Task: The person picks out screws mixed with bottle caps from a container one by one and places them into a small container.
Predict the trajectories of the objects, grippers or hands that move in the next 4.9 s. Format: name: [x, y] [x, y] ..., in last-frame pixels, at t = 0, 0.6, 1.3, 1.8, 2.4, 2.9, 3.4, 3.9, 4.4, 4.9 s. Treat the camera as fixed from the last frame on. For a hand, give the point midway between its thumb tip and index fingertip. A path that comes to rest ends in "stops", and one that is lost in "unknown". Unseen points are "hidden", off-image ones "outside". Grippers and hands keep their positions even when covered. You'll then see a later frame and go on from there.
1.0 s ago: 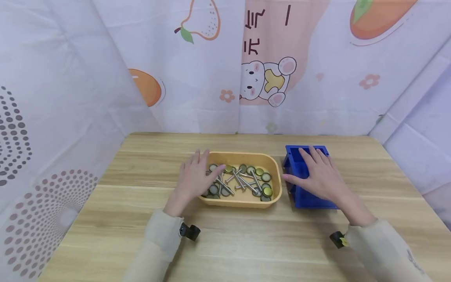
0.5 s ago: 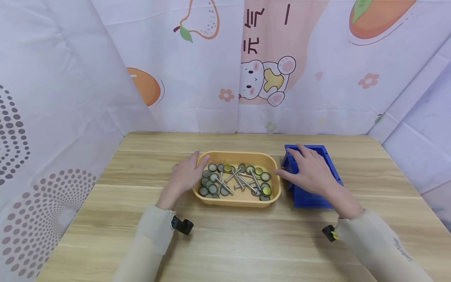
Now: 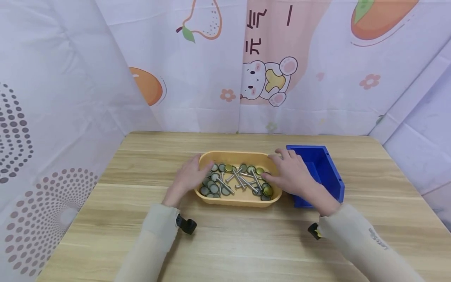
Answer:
long silver screw: [239, 180] [239, 180] [239, 180] [236, 182] [245, 168] [253, 158] [268, 150] [291, 141] [301, 148] [301, 176]
left hand: [210, 158] [208, 164] [206, 167] stops
right hand: [270, 167] [258, 182] [256, 189] [255, 185] [253, 174] [262, 165] [278, 155] [300, 149] [310, 156] [315, 158]

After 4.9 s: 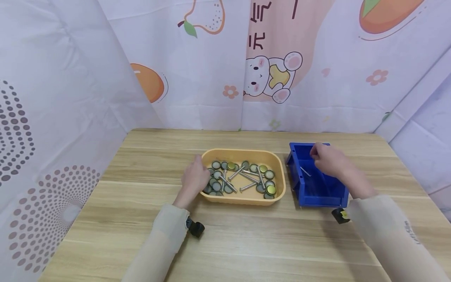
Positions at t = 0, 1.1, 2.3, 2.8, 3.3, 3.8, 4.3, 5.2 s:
long silver screw: [250, 179] [250, 179] [250, 179] [247, 178] [245, 179] [245, 173] [243, 167] [269, 153]
right hand: [319, 156] [288, 148] [252, 180] [253, 184] [253, 182] [251, 176] [254, 174] [277, 159]

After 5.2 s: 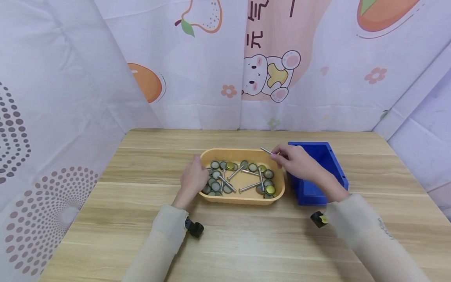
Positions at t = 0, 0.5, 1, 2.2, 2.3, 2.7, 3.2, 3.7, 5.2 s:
long silver screw: [268, 152] [283, 144] [301, 143] [305, 168] stops
long silver screw: [249, 187] [249, 187] [249, 187] [249, 187] [249, 187] [249, 187] [249, 187] [249, 187] [245, 180]
right hand: [276, 159] [293, 151] [309, 150] [307, 148] [306, 146] [289, 147] [269, 159] [255, 174] [251, 180]

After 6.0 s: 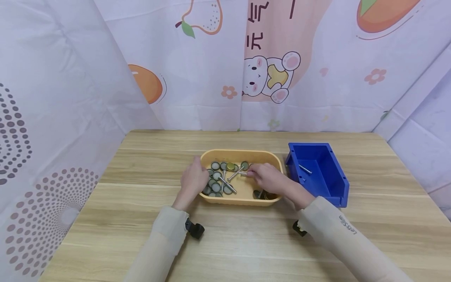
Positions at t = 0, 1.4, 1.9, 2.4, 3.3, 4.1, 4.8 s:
long silver screw: [245, 172] [261, 152] [278, 145] [296, 145] [308, 178] stops
right hand: [252, 176] [268, 160] [286, 151] [302, 152] [313, 155] [284, 152] [266, 177]

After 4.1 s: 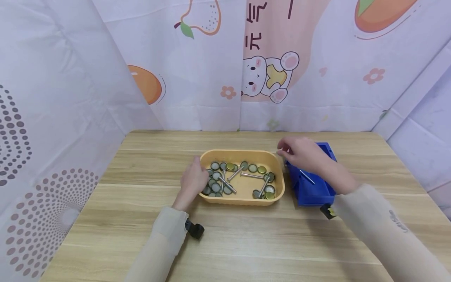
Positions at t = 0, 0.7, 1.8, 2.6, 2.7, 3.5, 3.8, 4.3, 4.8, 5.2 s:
long silver screw: [264, 188] [264, 188] [257, 188] [250, 174] [250, 174] [256, 160] [266, 149] [284, 136] [300, 135] [305, 142]
right hand: [283, 152] [266, 176] [265, 191] [258, 179] [257, 179] [264, 166] [274, 155] [292, 143] [308, 141] [313, 148]

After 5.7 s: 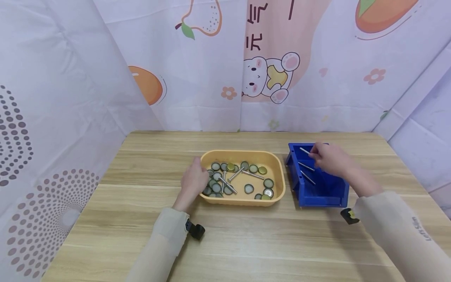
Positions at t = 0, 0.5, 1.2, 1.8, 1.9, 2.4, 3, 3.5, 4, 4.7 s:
long silver screw: [306, 151] [308, 171] stops
long silver screw: [254, 175] [254, 175] [254, 175] [254, 175] [254, 175] [250, 175] [248, 172] [247, 170] [244, 166] [254, 157]
right hand: [317, 156] [311, 156] [272, 153] [262, 174] [261, 174] [259, 175] [255, 176] [256, 174] [252, 171] [261, 161]

